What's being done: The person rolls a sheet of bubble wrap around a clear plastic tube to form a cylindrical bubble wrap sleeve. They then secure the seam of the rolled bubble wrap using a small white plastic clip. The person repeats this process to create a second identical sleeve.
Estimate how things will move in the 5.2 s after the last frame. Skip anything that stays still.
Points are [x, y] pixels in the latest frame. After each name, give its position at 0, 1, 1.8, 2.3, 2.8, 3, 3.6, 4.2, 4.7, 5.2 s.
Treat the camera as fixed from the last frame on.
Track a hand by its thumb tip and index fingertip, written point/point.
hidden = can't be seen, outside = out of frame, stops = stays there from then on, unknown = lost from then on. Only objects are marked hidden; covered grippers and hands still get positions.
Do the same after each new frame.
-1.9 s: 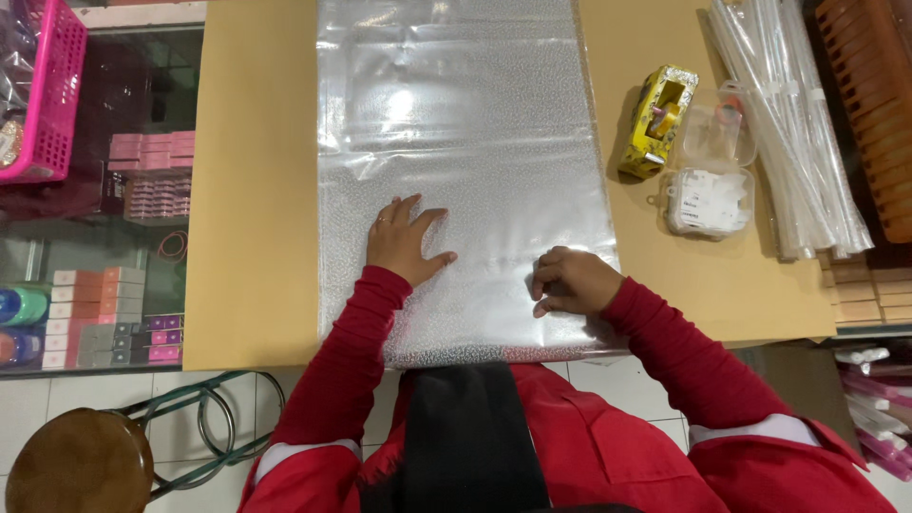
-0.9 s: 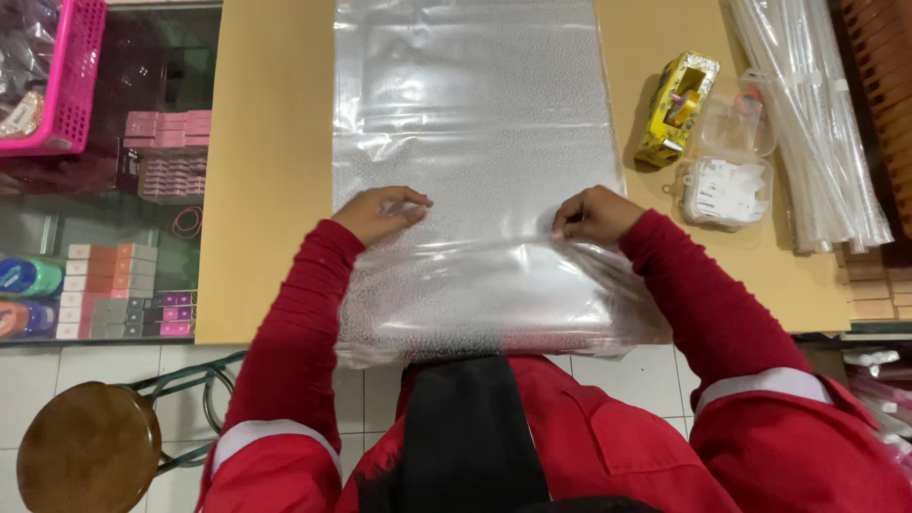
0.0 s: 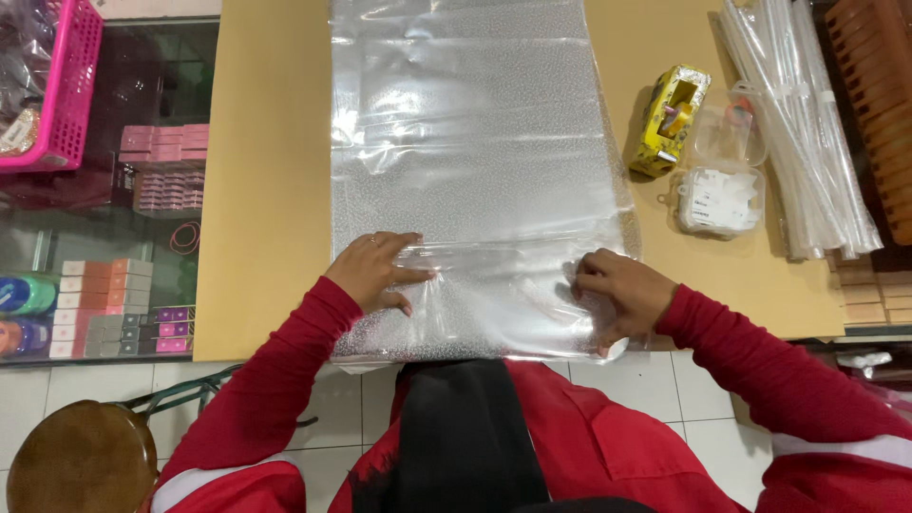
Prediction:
clear dotted plastic wrap sheet: [484, 249] [488, 230] [491, 221] [502, 219] [498, 232] [490, 226] [478, 211] [479, 207] [473, 196] [476, 168]
left hand: [408, 312]/[426, 277] [342, 186]/[341, 180] [376, 224]/[371, 199] [329, 168]/[353, 182] [367, 172]/[365, 179] [343, 137]/[361, 152] [371, 217]/[314, 159] [446, 265]/[424, 208] [456, 291]/[441, 236] [454, 298]/[436, 228]
right hand: [598, 360]/[581, 299] [814, 159]/[690, 129] [619, 214]/[641, 193] [662, 246]/[669, 237] [616, 286]/[586, 269] [589, 247]/[582, 228] [553, 187]/[559, 151] [532, 204]/[532, 179] [509, 176]/[525, 121] [526, 123]/[524, 116]

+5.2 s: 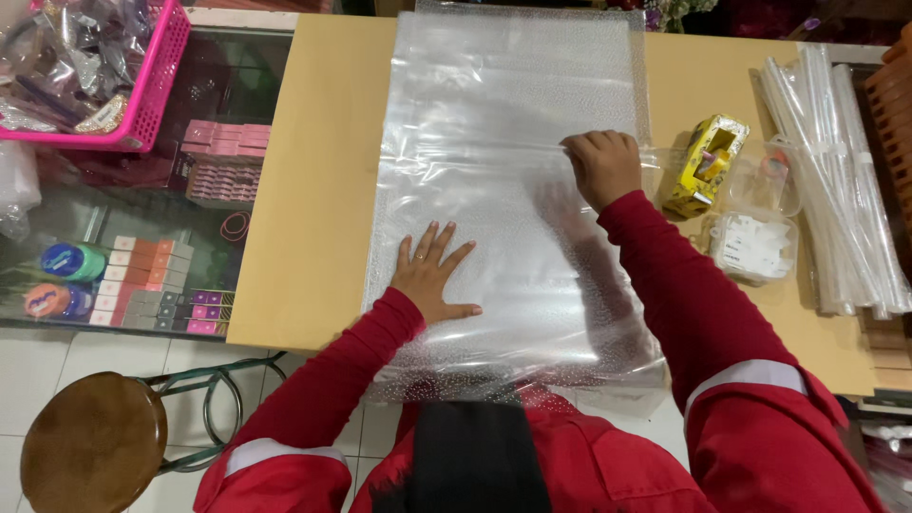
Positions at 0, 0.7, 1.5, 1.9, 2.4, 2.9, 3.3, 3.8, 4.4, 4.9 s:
clear dotted plastic wrap sheet: [516, 192] [516, 174] stops
left hand: [482, 313]/[472, 245] [466, 303]/[456, 265] [479, 281]/[469, 234] [482, 278]/[471, 233] [472, 256]/[467, 230] [479, 264]/[473, 228] [477, 265]/[472, 228] [479, 266]/[473, 229] [478, 265]/[472, 229] [478, 263]/[476, 241]
right hand: [568, 156]/[566, 149] [543, 273]/[553, 234] [539, 273]/[551, 223] [542, 271]/[551, 223] [552, 256]/[553, 225] [545, 264]/[549, 225] [554, 257]/[556, 223] [560, 257]/[564, 223] [560, 257]/[563, 222] [568, 263]/[565, 254]

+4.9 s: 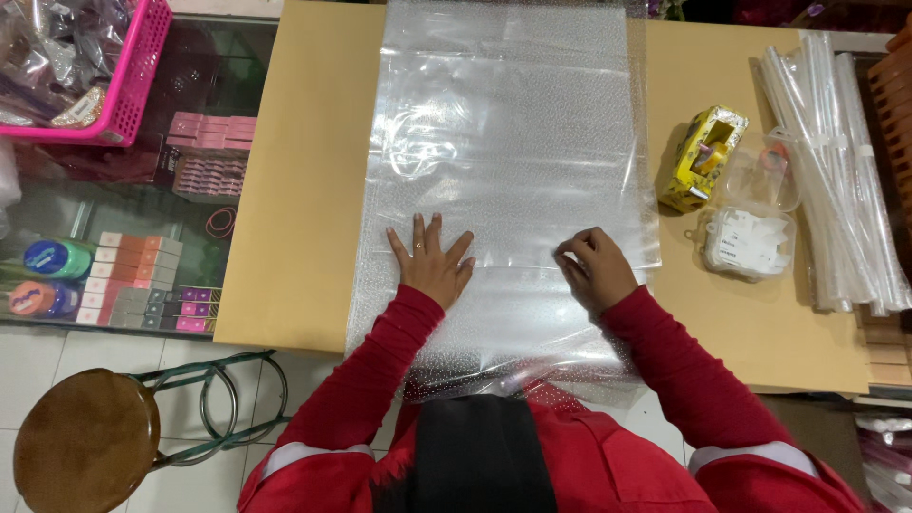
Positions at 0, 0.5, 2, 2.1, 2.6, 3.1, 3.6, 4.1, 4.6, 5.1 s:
left hand: [470, 260]/[468, 237] [460, 270]/[453, 261] [461, 263]/[459, 259] [461, 262]/[459, 258] [450, 248]/[459, 250] [457, 245]/[458, 245] [447, 243]/[456, 241] [451, 248]/[434, 247] stops
right hand: [562, 260]/[559, 250] [570, 272]/[578, 263] [577, 263]/[577, 258] [577, 262]/[578, 259] [583, 261]/[576, 254] [584, 253]/[583, 248] [581, 245]/[586, 239] [585, 256]/[579, 252] stops

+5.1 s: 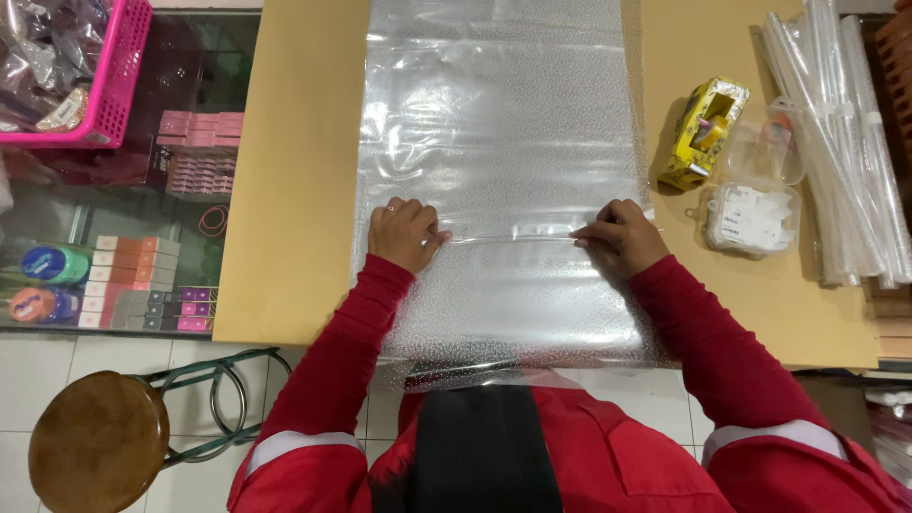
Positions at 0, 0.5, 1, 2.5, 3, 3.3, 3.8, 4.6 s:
clear dotted plastic wrap sheet: [503, 160] [501, 162] [498, 160] [498, 157] [501, 154] [501, 154] [501, 147] [502, 140]
left hand: [444, 237]/[428, 231] [432, 244]/[426, 242] [425, 232]/[417, 234] [422, 223]/[415, 223] [417, 221]/[410, 223] [420, 217]/[411, 215] [430, 206]/[420, 209] [446, 188]/[436, 192]
right hand: [578, 241]/[578, 235] [577, 247]/[578, 235] [584, 219]/[588, 215] [588, 218]/[593, 213] [594, 216]/[595, 207] [592, 217]/[596, 212] [591, 210]/[594, 203] [595, 188]/[595, 185]

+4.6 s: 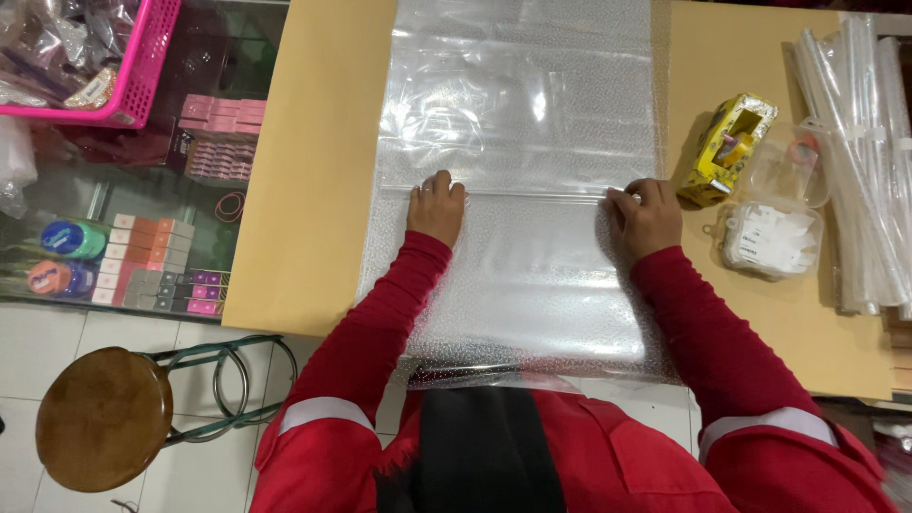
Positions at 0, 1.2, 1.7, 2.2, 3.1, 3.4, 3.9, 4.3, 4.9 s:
clear dotted plastic wrap sheet: [523, 145] [524, 184] [521, 185] [522, 177] [524, 170] [524, 162] [528, 156] [522, 157] [524, 194]
left hand: [463, 189]/[453, 193] [466, 239]/[459, 235] [468, 230]/[459, 226] [467, 217]/[457, 211] [467, 197]/[459, 199] [473, 199]/[458, 192] [479, 194]/[466, 180] [480, 183]/[467, 176] [488, 195]/[472, 187]
right hand: [614, 199]/[614, 196] [622, 245]/[617, 237] [620, 238]/[617, 236] [618, 222]/[616, 219] [620, 216]/[619, 206] [618, 204]/[619, 198] [615, 196]/[615, 193] [608, 191]/[612, 184] [611, 203]/[628, 189]

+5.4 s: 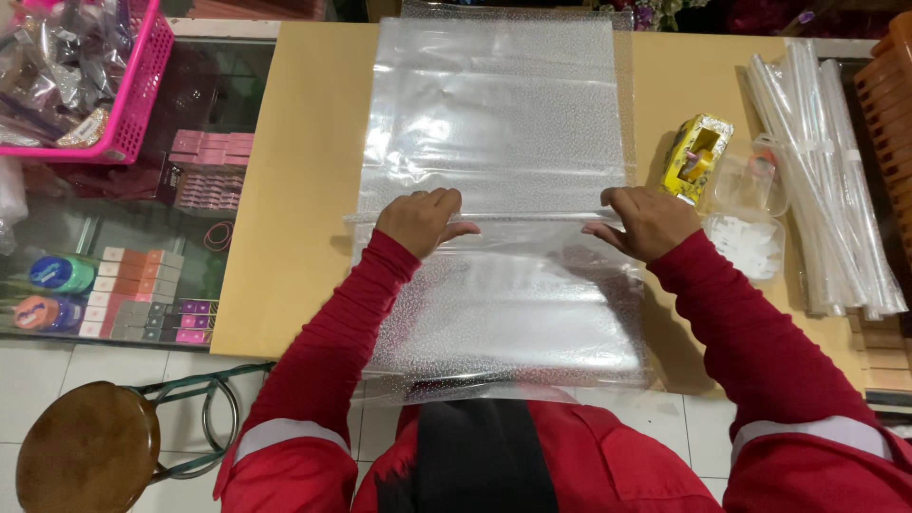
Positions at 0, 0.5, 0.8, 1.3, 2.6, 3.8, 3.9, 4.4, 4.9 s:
clear dotted plastic wrap sheet: [506, 222] [506, 224] [510, 217] [517, 221] [558, 244] [525, 207] [523, 204] [534, 221] [509, 237]
left hand: [476, 227]/[447, 212] [473, 234]/[451, 207] [483, 218]/[456, 207] [474, 235]/[444, 219] [519, 267]/[502, 269] [502, 234]/[475, 222] [499, 235]/[477, 227] [503, 247]/[492, 261] [502, 250]/[476, 251]
right hand: [592, 224]/[609, 205] [592, 220]/[617, 209] [591, 213]/[617, 198] [590, 228]/[614, 204] [756, 154]/[713, 185] [616, 186]/[598, 179] [639, 175]/[624, 163] [685, 147]/[680, 156] [561, 207]/[578, 184]

